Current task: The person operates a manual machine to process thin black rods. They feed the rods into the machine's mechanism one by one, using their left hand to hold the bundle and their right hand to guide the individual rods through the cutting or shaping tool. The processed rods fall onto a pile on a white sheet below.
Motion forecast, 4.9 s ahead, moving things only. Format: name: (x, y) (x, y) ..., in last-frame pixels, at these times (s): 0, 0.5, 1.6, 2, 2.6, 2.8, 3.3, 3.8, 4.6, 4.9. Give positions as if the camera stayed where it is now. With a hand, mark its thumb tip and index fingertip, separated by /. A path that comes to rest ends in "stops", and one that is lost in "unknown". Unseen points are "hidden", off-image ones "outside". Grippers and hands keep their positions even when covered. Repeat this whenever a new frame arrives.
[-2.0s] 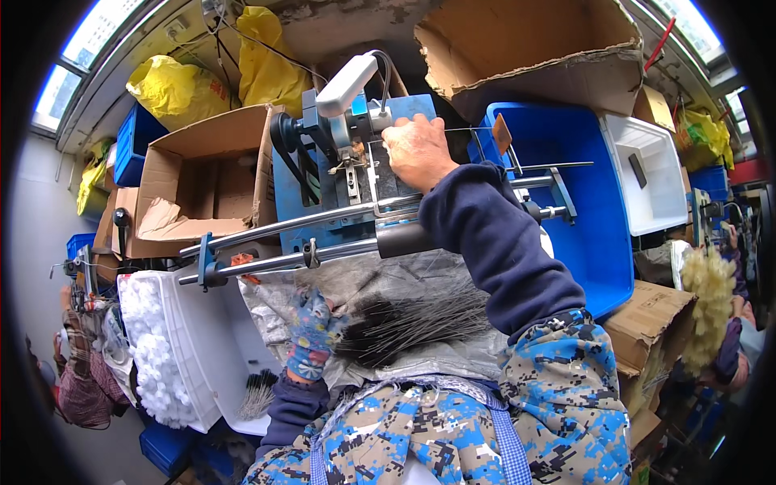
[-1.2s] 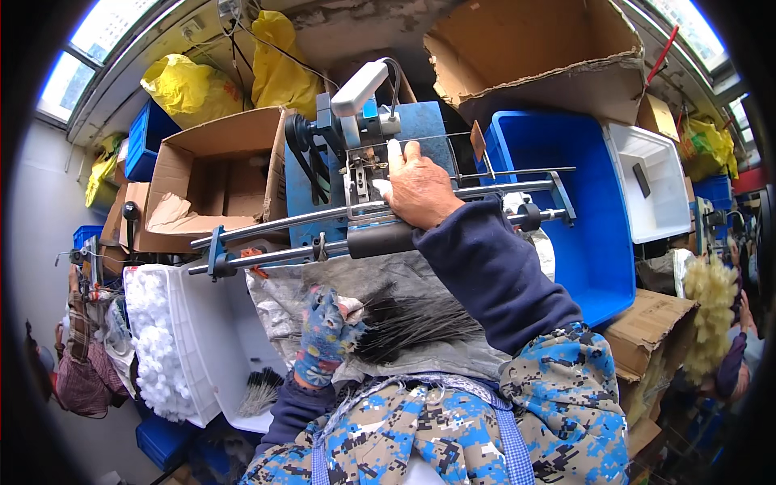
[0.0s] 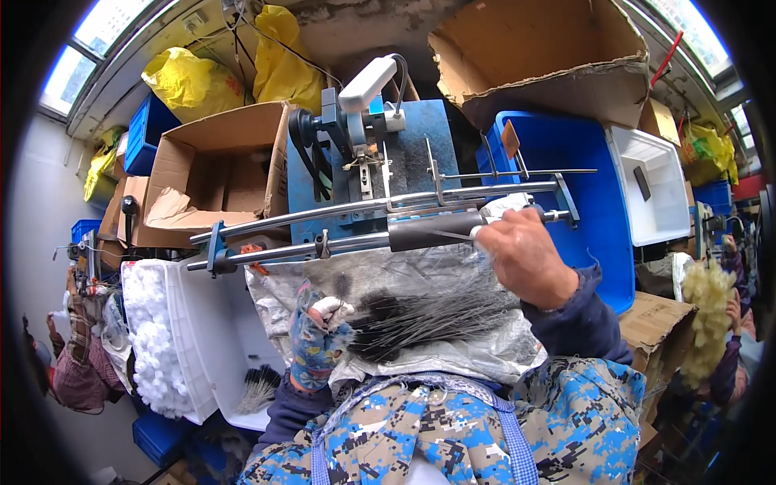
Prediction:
sliding metal carriage with black grip: (435, 232) (435, 232) (435, 232) (432, 232) (407, 235) (371, 241) (435, 231) stops
thin black bristle-tipped rod: (337, 303) (471, 168) (440, 135) (436, 137) (419, 137) (390, 140) (437, 136) (443, 148) (354, 298) hidden
thin black bristle-tipped rod: hidden hidden hidden hidden hidden hidden (356, 307) (341, 307) (413, 213) (459, 154)
left hand: (341, 313)/(339, 303) (349, 320)/(341, 296) (349, 318)/(351, 301) (341, 320)/(343, 303) (359, 316)/(361, 304) (356, 320)/(356, 307) (349, 315)/(351, 302) (341, 314)/(339, 305) (364, 312)/(360, 292) (343, 319)/(334, 293)
right hand: (489, 242)/(478, 239) (458, 180)/(437, 177) (399, 153)/(396, 149) (420, 168)/(436, 135) (393, 183)/(411, 144) (361, 189)/(381, 150) (437, 165)/(446, 137) (477, 164)/(475, 167) (358, 298)/(341, 290) (446, 175)/(430, 168)

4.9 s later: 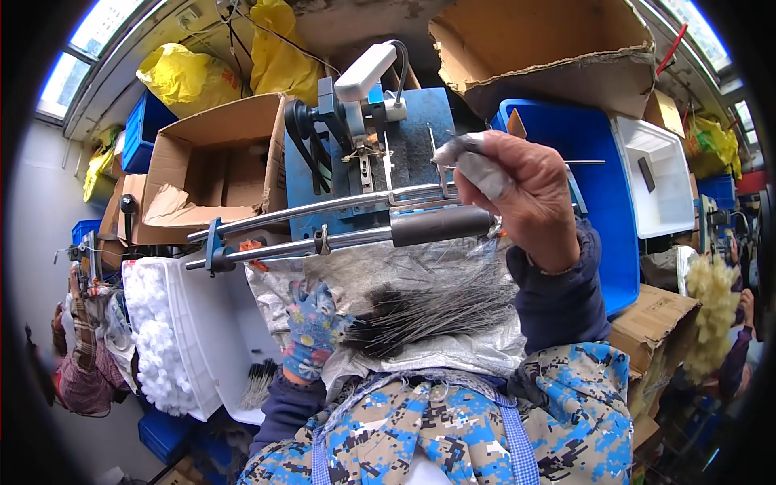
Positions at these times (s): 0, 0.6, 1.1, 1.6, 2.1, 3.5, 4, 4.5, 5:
thin black bristle-tipped rod: (467, 147) (449, 128) (446, 127) (445, 126) (438, 126) (437, 127) (471, 191) hidden hidden
thin black bristle-tipped rod: hidden hidden hidden hidden hidden (339, 303) (320, 305) (400, 273) (455, 125)
left hand: (346, 314)/(336, 288) (342, 328)/(332, 295) (337, 325)/(331, 299) (338, 329)/(332, 299) (342, 331)/(336, 299) (342, 307)/(338, 298) (336, 318)/(328, 304) (385, 324)/(381, 308) (338, 327)/(334, 299)
right hand: (453, 169)/(436, 161) (411, 139)/(408, 134) (412, 139)/(407, 135) (405, 137)/(400, 136) (424, 161)/(437, 125) (455, 136)/(463, 111) (492, 202)/(487, 206) (413, 278)/(389, 275) (412, 135)/(410, 134)

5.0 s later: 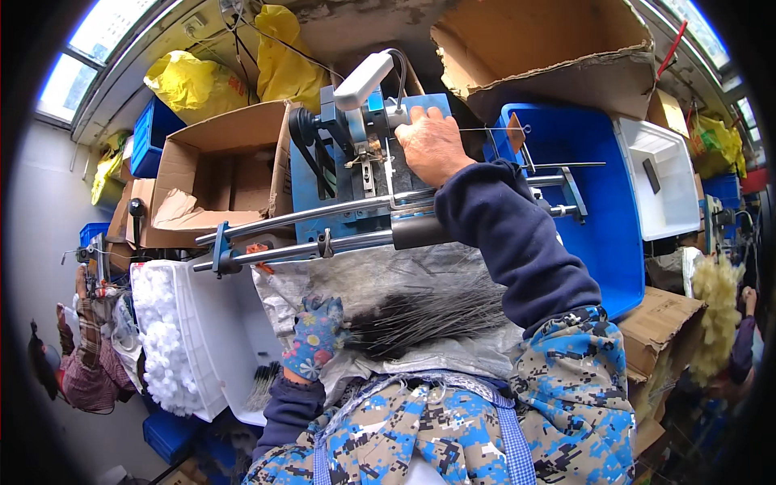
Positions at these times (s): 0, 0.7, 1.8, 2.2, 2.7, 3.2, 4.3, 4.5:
sliding metal carriage with black grip: (440, 228) (440, 228) (440, 228) (435, 232) (376, 240) (437, 230) (413, 233) (375, 239)
thin black bristle-tipped rod: (451, 131) (442, 132) (442, 131) (436, 133) (393, 137) (435, 132) (420, 134) (392, 138)
left hand: (341, 331)/(337, 304) (357, 326)/(357, 305) (398, 311)/(400, 283) (348, 314)/(341, 294) (356, 325)/(353, 301) (344, 315)/(345, 301) (354, 316)/(352, 305) (355, 321)/(350, 304)
right hand: (409, 143)/(407, 142) (403, 145)/(403, 144) (407, 148)/(400, 139) (422, 175)/(434, 138) (364, 185)/(382, 142) (447, 145)/(451, 127) (395, 178)/(413, 141) (361, 184)/(381, 142)

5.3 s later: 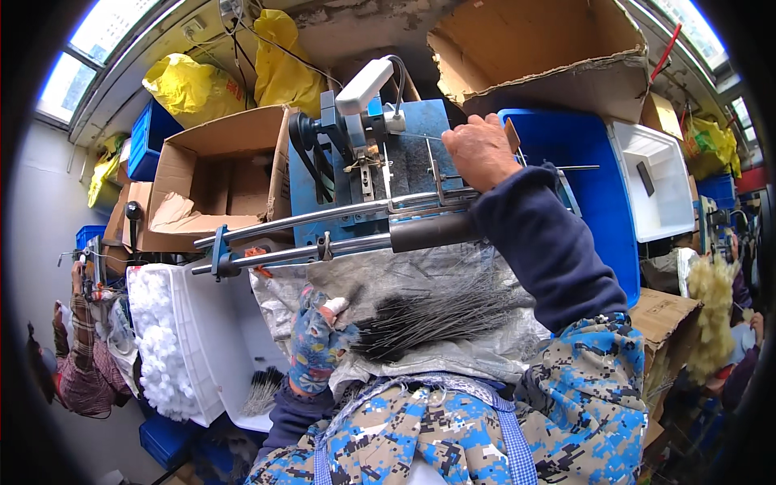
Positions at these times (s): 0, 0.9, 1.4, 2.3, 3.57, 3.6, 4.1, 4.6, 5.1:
thin black bristle-tipped rod: (339, 308) (451, 134) (439, 135) (431, 138) (445, 139) (449, 141) (363, 298) hidden hidden
thin black bristle-tipped rod: hidden hidden hidden hidden (343, 305) (343, 304) (395, 217) (447, 134) (438, 137)
left hand: (343, 318)/(335, 303) (341, 331)/(336, 301) (342, 336)/(335, 303) (339, 340)/(332, 315) (345, 311)/(341, 302) (343, 312)/(339, 304) (371, 317)/(366, 299) (350, 338)/(338, 303) (339, 332)/(335, 302)
right hand: (458, 151)/(454, 153) (401, 147)/(400, 146) (400, 154)/(395, 150) (419, 180)/(427, 146) (461, 149)/(457, 148) (465, 153)/(461, 154) (372, 297)/(360, 292) (403, 147)/(402, 144) (401, 152)/(399, 149)

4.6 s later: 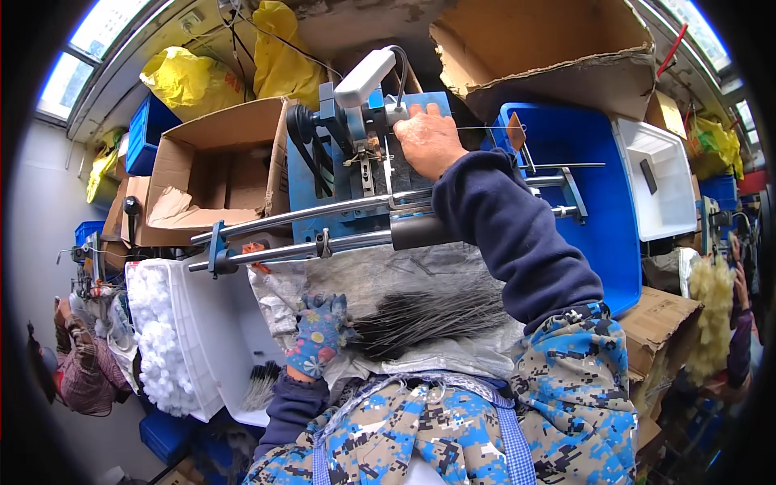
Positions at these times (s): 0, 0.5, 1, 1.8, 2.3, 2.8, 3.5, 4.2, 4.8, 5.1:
sliding metal carriage with black grip: (439, 229) (439, 229) (439, 229) (439, 229) (436, 230) (385, 240) (433, 230) stops
thin black bristle-tipped rod: (450, 129) (440, 131) (440, 131) (441, 130) (438, 131) (399, 137) (432, 132) (456, 182) (446, 244) (398, 283)
left hand: (350, 334)/(337, 299) (339, 328)/(335, 297) (327, 325)/(320, 304) (324, 319)/(322, 305) (337, 316)/(339, 302) (340, 327)/(337, 312) (340, 325)/(342, 307) (335, 327)/(334, 312) (362, 330)/(359, 310) (356, 312)/(353, 299)
right hand: (405, 142)/(404, 138) (402, 147)/(401, 143) (401, 147)/(400, 144) (406, 145)/(408, 140) (422, 178)/(435, 138) (371, 185)/(388, 141) (440, 156)/(443, 135) (478, 203)/(476, 202) (450, 238)/(424, 237) (401, 281)/(383, 279)

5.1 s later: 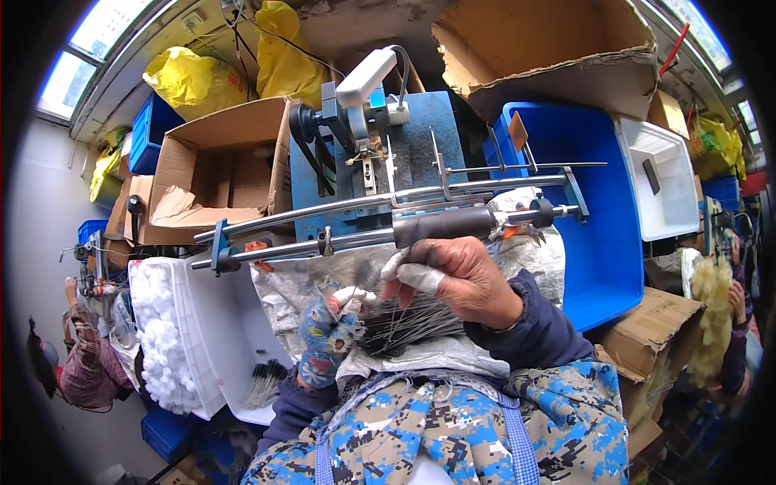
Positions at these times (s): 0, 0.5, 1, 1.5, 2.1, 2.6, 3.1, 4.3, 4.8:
sliding metal carriage with black grip: (443, 227) (443, 227) (443, 227) (443, 227) (436, 229) (389, 234) (440, 227) stops
thin black bristle-tipped rod: (403, 279) (377, 288) hidden hidden hidden hidden hidden hidden hidden
thin black bristle-tipped rod: hidden (360, 289) (458, 133) (450, 133) (438, 130) (405, 132) (439, 130) hidden hidden
thin black bristle-tipped rod: hidden hidden hidden hidden (359, 305) (355, 307) (338, 300) (455, 130) (448, 131)
left hand: (359, 308)/(357, 295) (368, 310)/(374, 302) (360, 309)/(366, 297) (360, 311)/(363, 297) (351, 317)/(355, 304) (353, 322)/(356, 311) (342, 318)/(345, 305) (361, 306)/(367, 298) (360, 305)/(366, 296)
right hand: (406, 276)/(388, 274) (382, 290)/(371, 283) (419, 146)/(415, 141) (410, 145)/(410, 141) (421, 165)/(436, 134) (371, 178)/(392, 137) (436, 163)/(444, 137) (416, 141)/(414, 136) (407, 143)/(405, 139)

